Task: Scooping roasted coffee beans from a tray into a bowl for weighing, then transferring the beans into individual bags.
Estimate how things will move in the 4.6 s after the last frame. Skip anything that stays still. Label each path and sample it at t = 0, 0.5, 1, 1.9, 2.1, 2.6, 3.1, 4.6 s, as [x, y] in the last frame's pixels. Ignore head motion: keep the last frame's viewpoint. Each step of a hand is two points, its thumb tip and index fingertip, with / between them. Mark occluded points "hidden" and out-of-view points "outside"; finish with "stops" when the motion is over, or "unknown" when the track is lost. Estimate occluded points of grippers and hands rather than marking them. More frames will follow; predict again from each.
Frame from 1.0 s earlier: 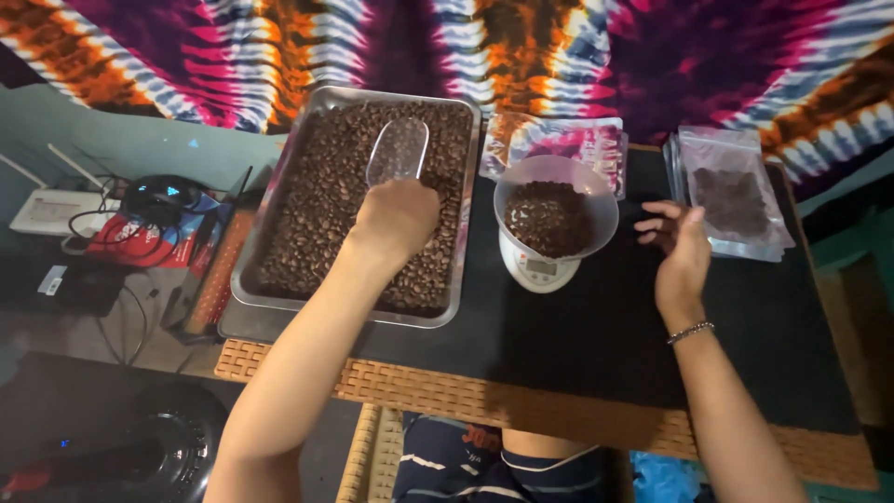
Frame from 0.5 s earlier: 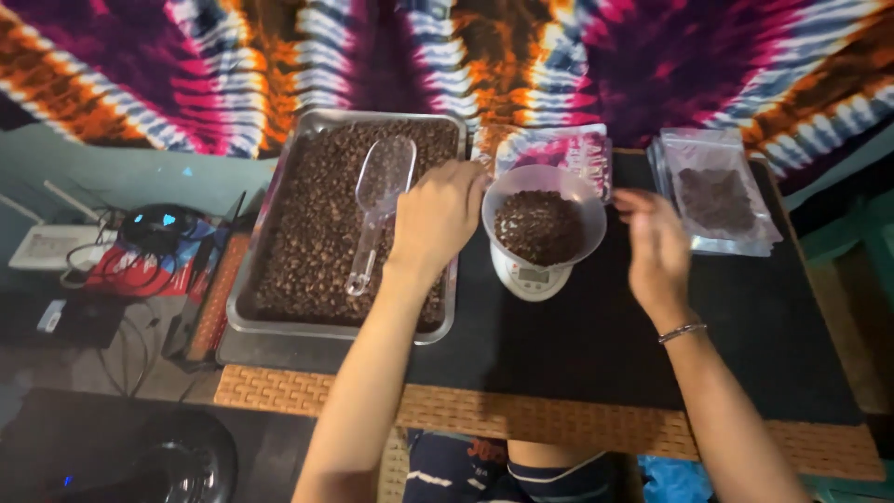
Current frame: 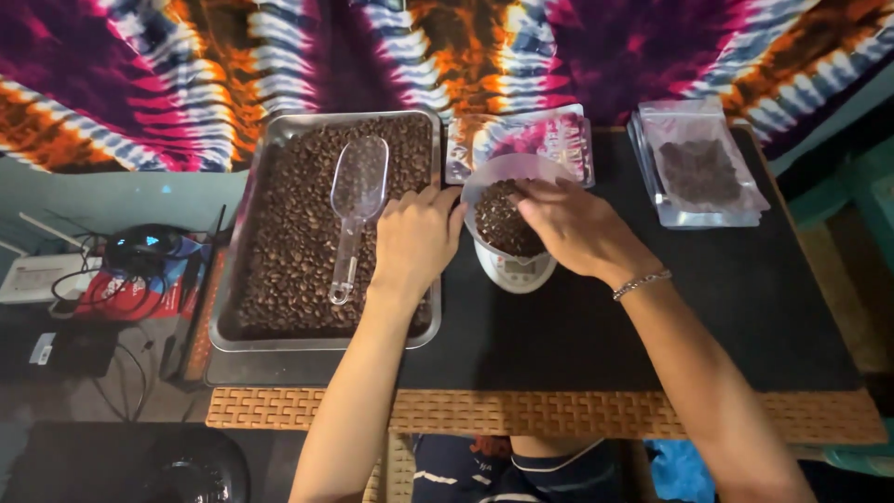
left hand: [466, 204]/[456, 196] [464, 207]/[452, 195] [382, 172]/[380, 179] [376, 175]/[360, 185] [374, 174]/[360, 186] [374, 176]/[360, 182] [375, 177]/[361, 181] [397, 174]/[393, 171]
right hand: [532, 209]/[516, 199] [553, 232]/[546, 241] [699, 168]/[635, 153] [535, 208]/[533, 190] [513, 218]/[512, 193] [514, 209]/[515, 203] [516, 214]/[512, 207] [581, 157]/[575, 148]

